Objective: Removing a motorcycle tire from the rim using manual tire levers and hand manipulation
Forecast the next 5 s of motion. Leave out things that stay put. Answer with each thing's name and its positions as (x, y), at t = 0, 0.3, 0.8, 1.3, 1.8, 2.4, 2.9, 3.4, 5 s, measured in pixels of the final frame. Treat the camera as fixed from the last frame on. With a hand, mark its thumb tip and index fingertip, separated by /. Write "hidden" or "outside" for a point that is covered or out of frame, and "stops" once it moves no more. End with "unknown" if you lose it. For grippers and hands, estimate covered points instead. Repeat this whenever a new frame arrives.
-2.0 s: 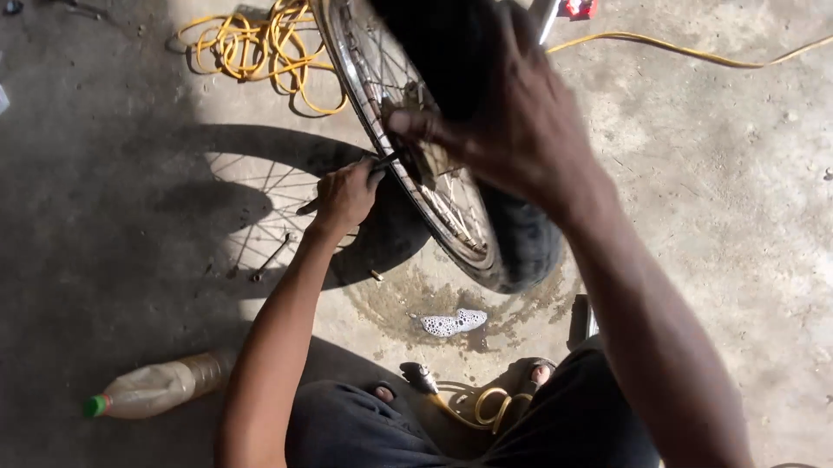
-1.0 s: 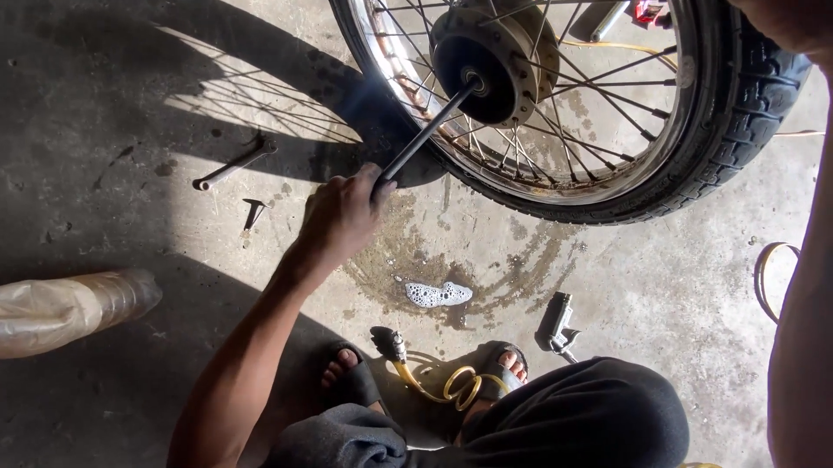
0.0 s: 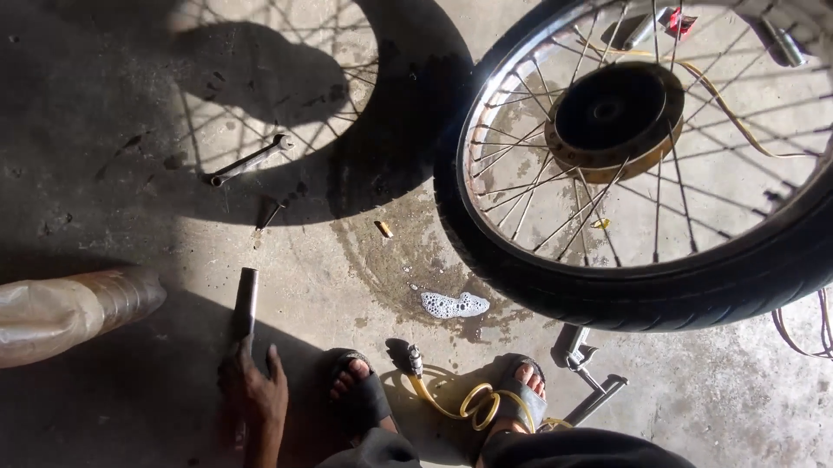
spoked motorcycle wheel with black tire: (614, 117) (569, 214) (521, 179) (511, 178) (495, 174) (521, 174) (507, 176) (508, 177) (567, 193)
left hand: (268, 348)/(250, 338) (410, 301)/(398, 276) (411, 246)/(385, 244) (467, 266)/(459, 232) (483, 266)/(482, 237) (474, 260)/(479, 242) (457, 301)/(458, 276) (460, 289)/(458, 268) (429, 234)/(393, 169)
right hand: outside/(822, 181) (675, 318)/(642, 305) (561, 303)/(534, 307) (546, 312)/(522, 323) (531, 333)/(517, 330) (570, 279)/(598, 247) (502, 322)/(521, 293) (485, 334)/(482, 308) (769, 246)/(727, 198)

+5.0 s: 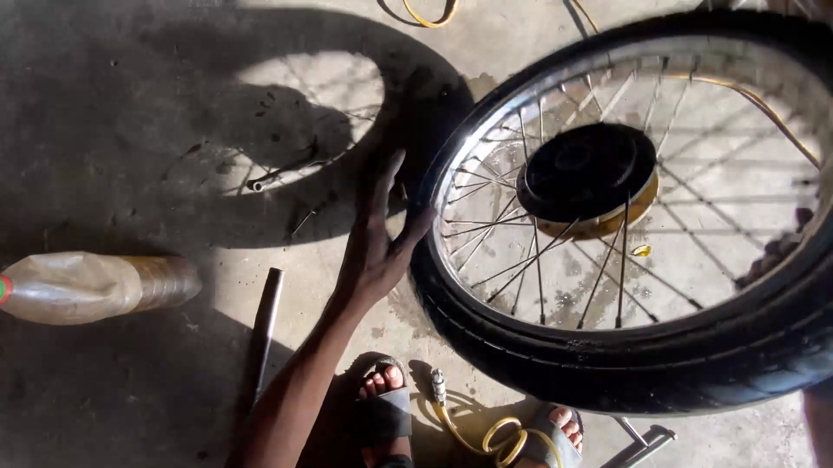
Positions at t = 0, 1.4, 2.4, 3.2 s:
spoked motorcycle wheel with black tire: (592, 179) (523, 184) (502, 195) (495, 201)
left hand: (442, 212)/(410, 147) (363, 145)/(387, 126) (579, 410)/(598, 379) (448, 323)/(451, 290)
right hand: outside/(789, 197) (573, 328)/(606, 306) (545, 341)/(589, 316) (543, 352)/(584, 325)

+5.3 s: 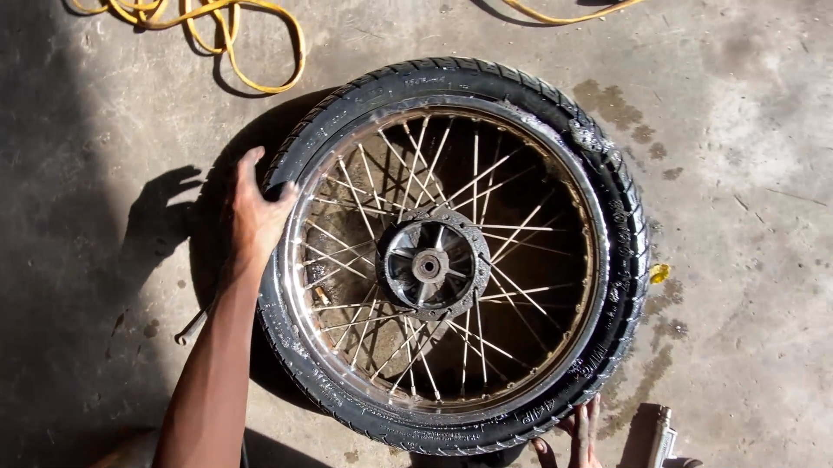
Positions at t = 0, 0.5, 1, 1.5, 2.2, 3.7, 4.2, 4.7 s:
spoked motorcycle wheel with black tire: (439, 263) (438, 271) (443, 271) (426, 269) (431, 266) (450, 239) (471, 291) (468, 339)
left hand: (295, 183)/(266, 145) (275, 272)/(241, 251) (286, 278)/(251, 257) (276, 275)/(241, 256) (274, 289)/(237, 274) (348, 426)/(383, 365) outside/(427, 416) (360, 400)/(327, 360)

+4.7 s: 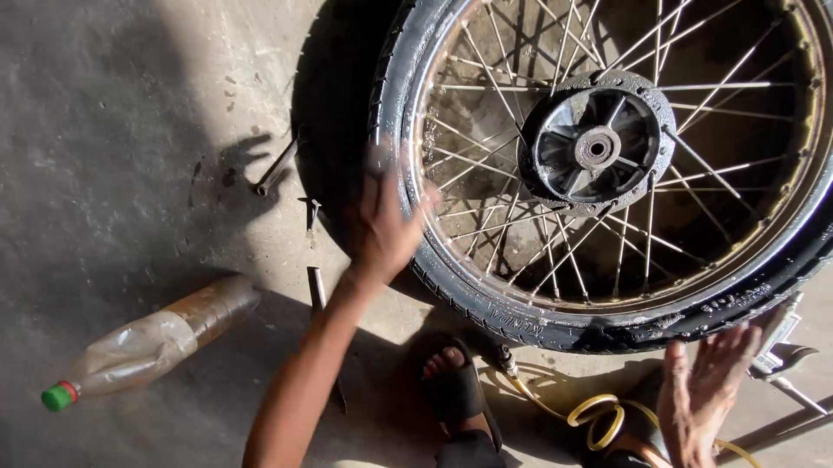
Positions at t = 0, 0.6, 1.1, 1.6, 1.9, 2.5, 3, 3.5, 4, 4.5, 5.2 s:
spoked motorcycle wheel with black tire: (599, 147) (600, 148) (594, 148) (578, 156) (572, 158) (563, 164) (592, 152) (608, 142) (578, 136) (575, 139) (532, 141)
left hand: (459, 216)/(429, 163) (434, 21)/outside (432, 16)/outside (421, 57)/(402, 13) (408, 114)/(385, 70) (423, 212)/(364, 177) (425, 30)/outside outside (433, 30)/outside (399, 114)/(363, 93) (449, 306)/(447, 297)
right hand: (673, 341)/(773, 326) (650, 338)/(745, 328) (639, 337)/(737, 322) (645, 336)/(736, 324) (636, 338)/(729, 327) (633, 342)/(724, 330) (639, 341)/(732, 329) (652, 336)/(743, 331) (649, 357)/(672, 323) (728, 303)/(818, 279) (780, 49)/outside

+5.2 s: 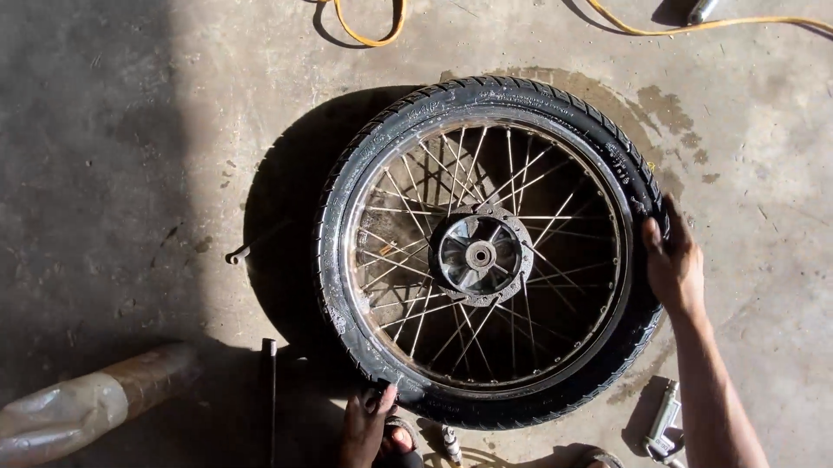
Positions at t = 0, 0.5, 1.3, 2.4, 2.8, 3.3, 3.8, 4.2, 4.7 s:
yellow coiled air hose with metal chuck: (453, 452) (453, 452) (453, 452) (453, 452) (453, 452) (453, 452) (453, 452) (453, 452) outside
left hand: (398, 395)/(397, 385) (393, 386)/(397, 400) (381, 384)/(384, 387) (459, 370)/(440, 364) (460, 375)/(440, 366) (362, 417)/(365, 408) (398, 433)/(389, 429) (398, 434)/(391, 428) (382, 430)/(378, 423)
right hand: (641, 226)/(658, 195) (603, 376)/(646, 356) (611, 383)/(650, 361) (607, 359)/(654, 338) (611, 358)/(659, 339) (583, 439)/(582, 443) (558, 467)/(559, 447) outside outside/(466, 459)

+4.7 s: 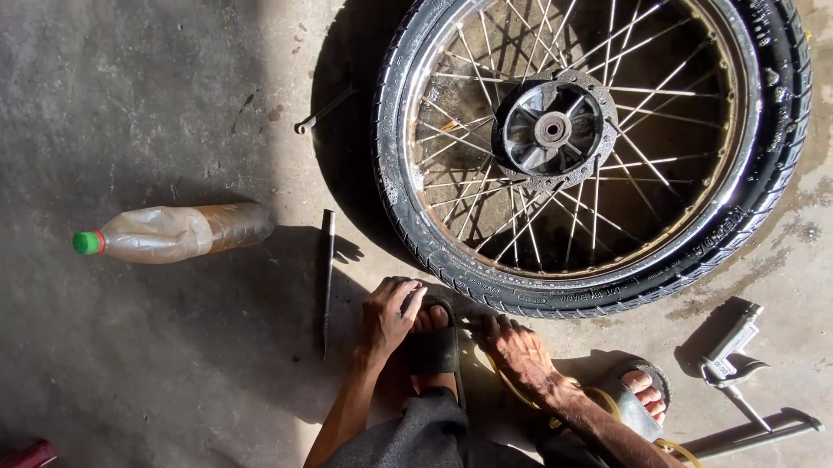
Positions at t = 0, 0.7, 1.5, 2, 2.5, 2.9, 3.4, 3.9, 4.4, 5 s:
spoked motorcycle wheel with black tire: (557, 129) (557, 129) (564, 121) (571, 158) (570, 94) (570, 94) (570, 99) (564, 93) (558, 86) hidden
yellow coiled air hose with metal chuck: (540, 403) (623, 420) (773, 332) (460, 172) (599, 227) (652, 260) (562, 269) (556, 286) (559, 286) (560, 260)
left hand: (421, 289)/(418, 284) (538, 358)/(543, 355) (730, 229)/(729, 222) (367, 86)/(389, 116) (482, 164)/(477, 150) outside outside outside outside unknown
right hand: (500, 358)/(499, 342) (603, 289)/(590, 277) (695, 39)/outside (764, 33)/(789, 82) (478, 163)/(485, 167) (512, 210)/(509, 185) (443, 160)/(438, 176) (433, 169)/(440, 183) (439, 159)/(446, 192) (438, 146)/(440, 184)

